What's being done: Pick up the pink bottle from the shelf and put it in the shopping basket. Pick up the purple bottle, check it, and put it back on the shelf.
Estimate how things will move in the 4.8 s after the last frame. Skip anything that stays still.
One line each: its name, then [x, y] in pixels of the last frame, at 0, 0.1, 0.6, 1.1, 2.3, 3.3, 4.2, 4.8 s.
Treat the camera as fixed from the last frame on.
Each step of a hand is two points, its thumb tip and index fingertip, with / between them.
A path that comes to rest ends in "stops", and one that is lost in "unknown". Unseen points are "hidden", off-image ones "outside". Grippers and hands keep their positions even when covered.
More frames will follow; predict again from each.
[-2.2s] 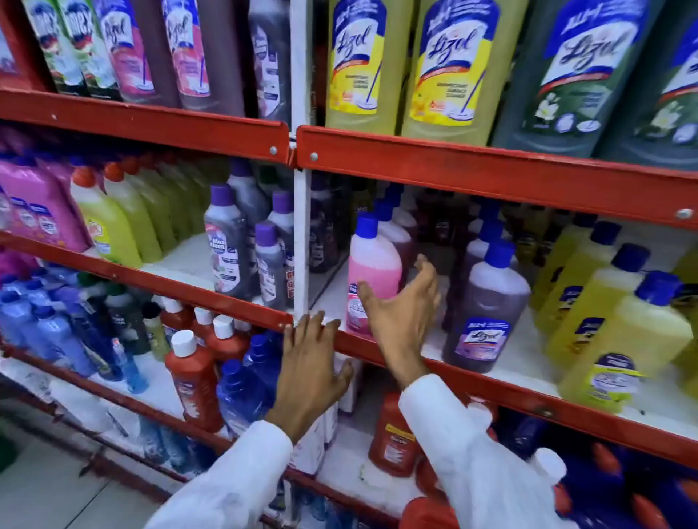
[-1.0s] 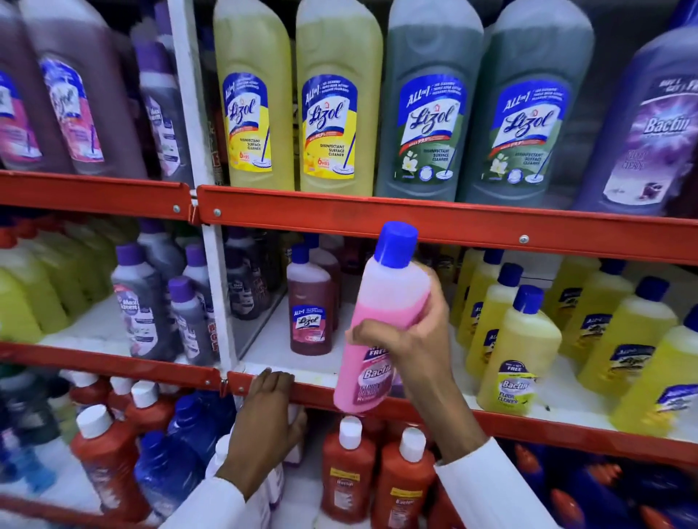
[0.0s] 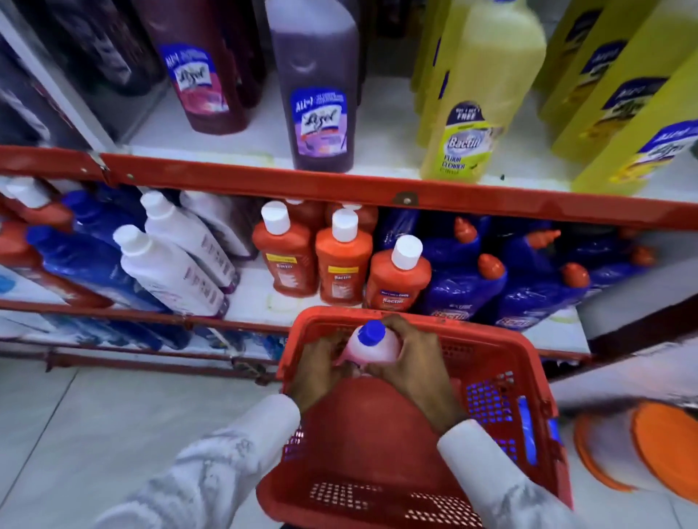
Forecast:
pink Bactin bottle with blue cap: [371, 347] [370, 357] [361, 362] stops
purple Lizol bottle with blue cap: [316, 82] [316, 82] [316, 82] [316, 82] [375, 19] [315, 78] [320, 81] [313, 86]
left hand: [356, 373]/[362, 334] [357, 383]/[362, 351] [341, 381]/[351, 357] [293, 210]/[291, 180] [269, 201]/[270, 172] [315, 162]/[290, 121] [318, 166]/[281, 133] [372, 162]/[364, 121]
right hand: [363, 372]/[371, 327] [361, 378]/[370, 343] [362, 381]/[365, 357] [354, 211]/[357, 193] [428, 22]/outside [264, 80]/[343, 41] [269, 77]/[346, 39] [459, 129]/[519, 101]

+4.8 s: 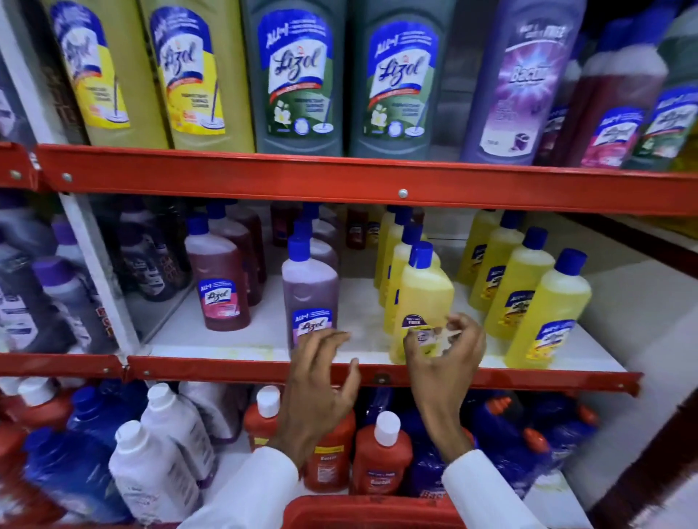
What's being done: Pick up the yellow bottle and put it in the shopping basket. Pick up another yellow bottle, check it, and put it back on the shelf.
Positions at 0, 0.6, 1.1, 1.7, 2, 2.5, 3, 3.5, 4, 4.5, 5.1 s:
yellow Bactin bottle with blue cap: [421, 308] [481, 295] [589, 324] [549, 303] [504, 405] outside outside outside hidden hidden hidden
yellow Lizol bottle with blue cap: [550, 311] [550, 311] [550, 311] [550, 311] [550, 311] [550, 311] [550, 311] [550, 311] [551, 311] [620, 314] [587, 302]
left hand: [353, 360]/[346, 333] [380, 396]/[379, 365] [377, 398]/[382, 364] [388, 394]/[382, 357] [480, 470]/[454, 408] outside outside [454, 379]/[446, 340] [443, 392]/[431, 357] stops
right hand: [411, 334]/[445, 317] [448, 287]/[483, 269] [581, 285]/[496, 258] [472, 288]/[535, 260] [469, 412]/[491, 358] outside outside [527, 345]/[579, 327] [521, 313]/[564, 297] [642, 323]/[571, 269] [546, 313]/[627, 282]

